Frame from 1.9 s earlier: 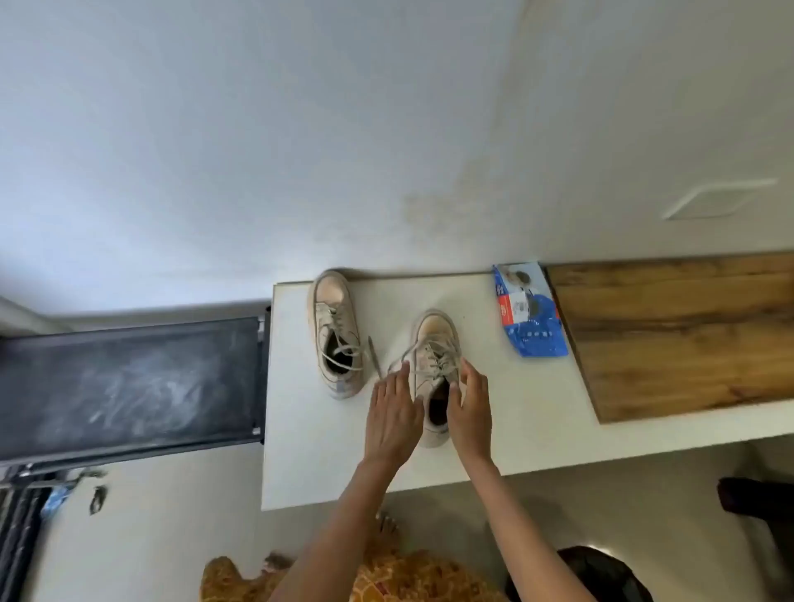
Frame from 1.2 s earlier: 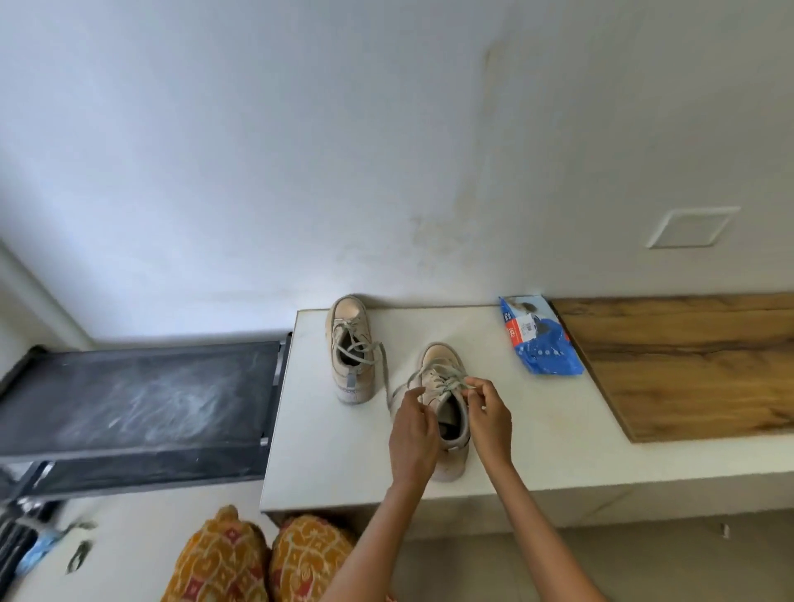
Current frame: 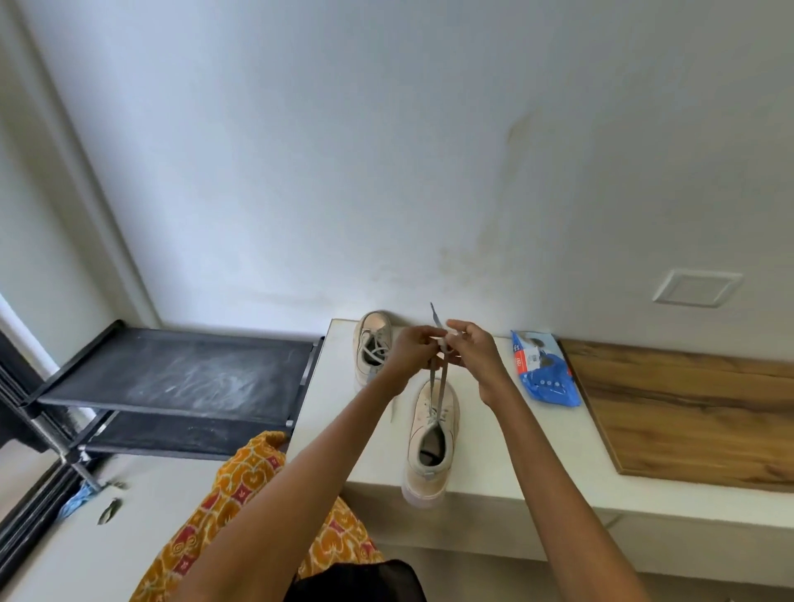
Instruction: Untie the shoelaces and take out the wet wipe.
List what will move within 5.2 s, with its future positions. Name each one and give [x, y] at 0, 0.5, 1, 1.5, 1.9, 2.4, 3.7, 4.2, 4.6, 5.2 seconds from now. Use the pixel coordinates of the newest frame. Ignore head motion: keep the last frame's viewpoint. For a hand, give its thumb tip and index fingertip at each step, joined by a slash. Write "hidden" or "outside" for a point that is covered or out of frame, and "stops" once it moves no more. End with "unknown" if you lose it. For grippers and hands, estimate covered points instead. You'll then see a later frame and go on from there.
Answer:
beige lace-up sneaker: [431, 441] [429, 445] [430, 440] [430, 440] [431, 440] [428, 425] [428, 426] [428, 426] [428, 425] [428, 415]
left hand: [433, 346]/[441, 335] [438, 420]/[427, 433] [419, 441]/[429, 449] [411, 433]/[402, 445] [413, 444]/[409, 446] [431, 428]/[431, 431] [433, 438]/[431, 428] [426, 432]/[432, 430] [420, 419]/[425, 409] [494, 381]/[493, 369]
right hand: [450, 336]/[448, 323] [443, 408]/[442, 396] [441, 426]/[445, 418] [455, 426]/[456, 424] [443, 440]/[450, 435] [442, 427]/[437, 424] [445, 437]/[439, 418] [438, 430]/[438, 429] [439, 426]/[433, 426] [504, 382]/[502, 378]

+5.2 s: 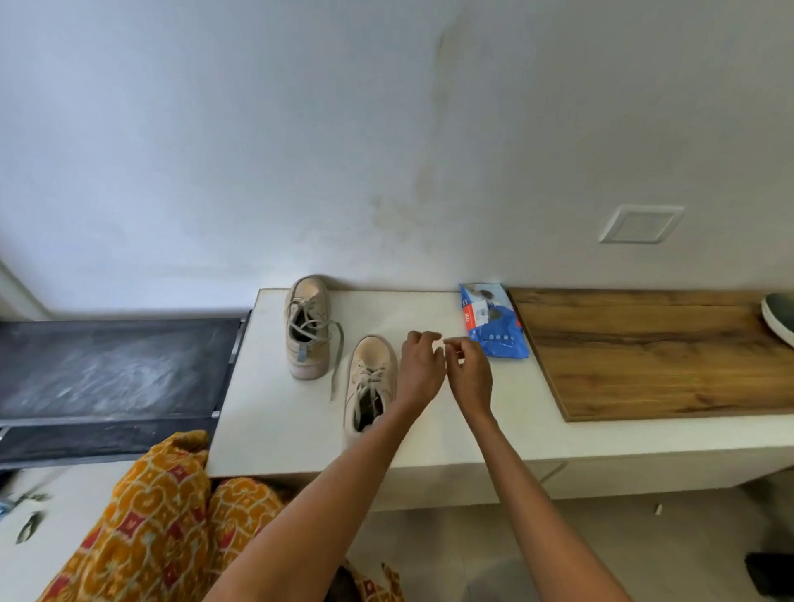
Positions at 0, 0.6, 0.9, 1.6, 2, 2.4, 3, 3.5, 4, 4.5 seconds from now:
blue wet wipe pack: [493, 321] [469, 328] [450, 343] [466, 341] [458, 349] [455, 348] [460, 345] [461, 352] [458, 353] [455, 341]
off-white wet wipe: hidden hidden hidden [466, 334] [462, 339] [465, 339] [467, 336] [475, 337] [482, 328] [451, 303]
left hand: [437, 347]/[437, 333] [455, 339]/[454, 331] [448, 341]/[435, 342] [461, 366]/[441, 332] [460, 338]/[455, 323] [462, 329]/[462, 332] [457, 334]/[463, 318] [463, 334]/[465, 333] [457, 338]/[457, 332] [450, 304]/[456, 304]
right hand: [449, 346]/[447, 342] [473, 343]/[469, 342] [460, 344]/[451, 346] [472, 333]/[471, 336] [466, 335]/[464, 335] [473, 342]/[478, 341] [479, 336]/[476, 338] [494, 326]/[484, 331] [521, 311]/[508, 310] [479, 327]/[480, 320]

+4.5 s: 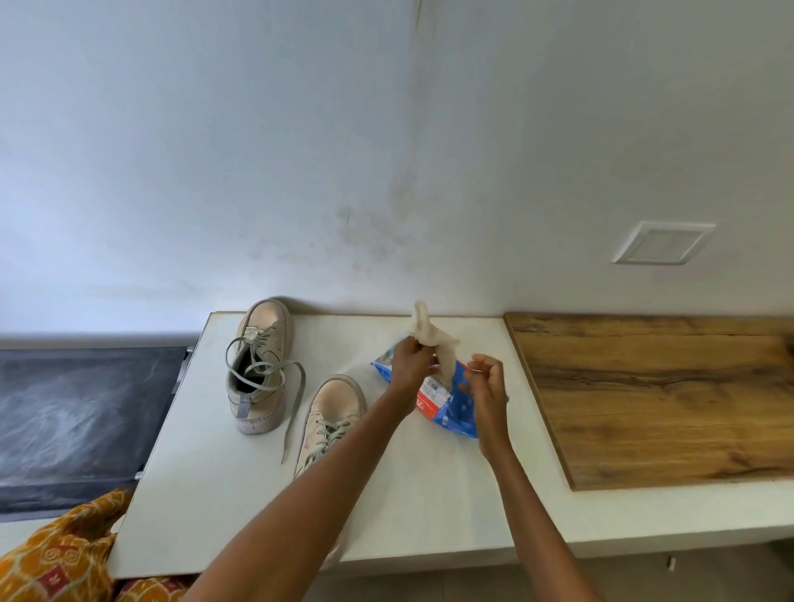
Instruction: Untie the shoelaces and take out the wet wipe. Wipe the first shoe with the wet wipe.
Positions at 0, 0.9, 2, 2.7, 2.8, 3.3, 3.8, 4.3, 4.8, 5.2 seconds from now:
beige lace-up sneaker: [329, 444] [329, 444] [329, 444] [329, 444] [336, 461] [335, 454] [327, 433] [328, 431] [331, 428] [332, 423]
blue wet wipe pack: [438, 389] [468, 365] [482, 361] stops
off-white wet wipe: [434, 341] [417, 348] [391, 396] [337, 473] [338, 471] [362, 442] [349, 425] [358, 414] [341, 426] [312, 426]
left hand: [432, 342]/[441, 342] [414, 341]/[415, 339] [369, 388]/[384, 380] [299, 493]/[306, 495] [306, 497]/[316, 500] [308, 518]/[306, 519] [268, 524]/[264, 459] [276, 517]/[263, 464] [289, 518]/[275, 458] [284, 532]/[277, 461]
right hand: [468, 371]/[469, 362] [458, 354]/[461, 364] [396, 378]/[387, 372] [348, 470]/[355, 460] [347, 470]/[361, 458] [379, 443]/[382, 433] [362, 424]/[354, 421] [362, 416]/[358, 405] [325, 435]/[328, 420] [302, 442]/[306, 431]

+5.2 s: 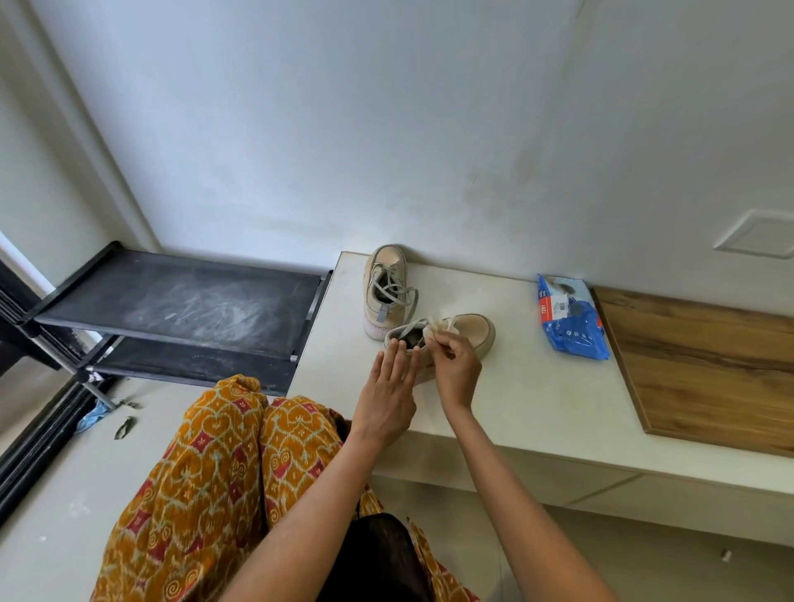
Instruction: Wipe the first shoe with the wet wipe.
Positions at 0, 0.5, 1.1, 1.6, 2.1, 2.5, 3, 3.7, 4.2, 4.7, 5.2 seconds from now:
off-white wet wipe: [438, 331] [450, 337] [436, 323] [462, 333] [454, 320] [451, 319] [447, 318] [461, 342] [474, 348] [460, 341] [464, 342]
left hand: [407, 406]/[408, 353] [409, 406]/[409, 352] [402, 389]/[412, 346] [400, 390]/[414, 345] [413, 395]/[409, 350] [416, 392]/[409, 347] [413, 381]/[414, 345] [404, 370]/[408, 360] [412, 377]/[409, 347] [420, 391]/[412, 344] [414, 389]/[408, 350]
right hand: [430, 341]/[433, 334] [441, 346]/[443, 345] [431, 332]/[434, 333] [468, 338]/[462, 331] [459, 322]/[453, 316] [461, 324]/[452, 312] [457, 322]/[452, 310] [465, 341]/[464, 345] [487, 369]/[478, 359] [458, 359]/[460, 355] [456, 351]/[463, 350]

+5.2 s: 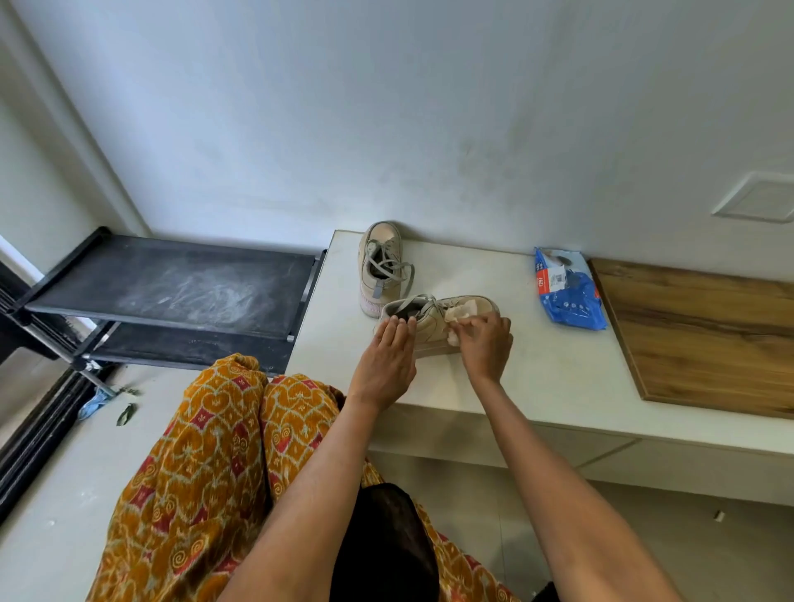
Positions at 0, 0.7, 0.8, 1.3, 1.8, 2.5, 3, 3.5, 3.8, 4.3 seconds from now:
off-white wet wipe: [460, 315] [466, 327] [474, 319] [481, 310] [476, 305] [483, 311] [480, 303] [464, 299] [445, 299] [459, 308]
right hand: [453, 325]/[460, 324] [472, 324]/[472, 318] [489, 313]/[486, 310] [494, 304]/[490, 304] [480, 302]/[476, 298] [479, 327]/[480, 321] [475, 320]/[474, 309] [464, 312]/[462, 305] [452, 304]/[450, 289] [465, 329]/[454, 310]

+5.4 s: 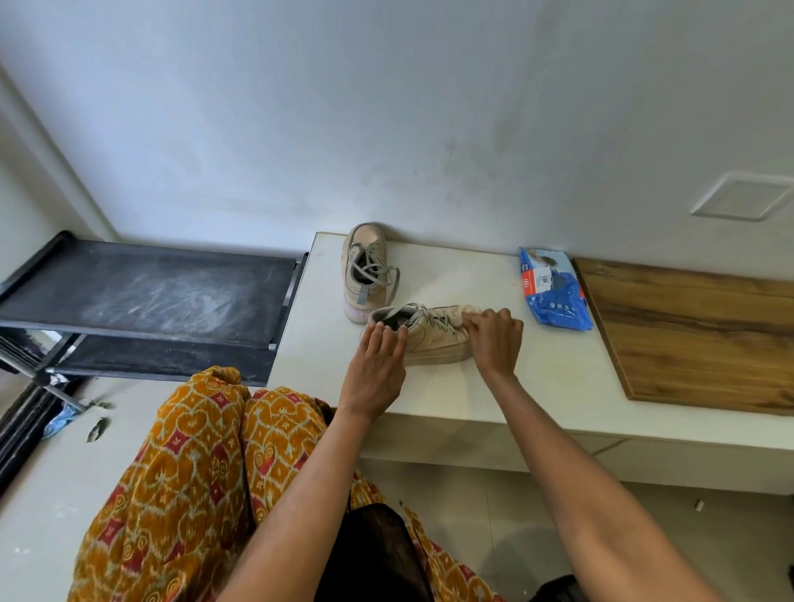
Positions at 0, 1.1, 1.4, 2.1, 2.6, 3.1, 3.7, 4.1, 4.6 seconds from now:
beige lace-up sneaker: [429, 335] [424, 330] [427, 331] [426, 334] [426, 328] [423, 323] [426, 323] [426, 322] [422, 318]
off-white wet wipe: [466, 317] [452, 297] [486, 305] [452, 323] [442, 318] [427, 317] [427, 350] [464, 322] [453, 311]
left hand: [398, 357]/[397, 330] [400, 362]/[402, 330] [403, 361]/[403, 325] [396, 353]/[402, 325] [389, 359]/[401, 349] [399, 366]/[407, 352] [381, 345]/[394, 344] [392, 347]/[405, 337] [398, 336]/[400, 322]
right hand: [472, 322]/[471, 321] [457, 303]/[451, 298] [493, 310]/[495, 309] [455, 328]/[450, 326] [441, 325]/[443, 320] [429, 319]/[426, 315] [430, 340]/[431, 344] [472, 321]/[466, 316] [460, 311]/[457, 306]

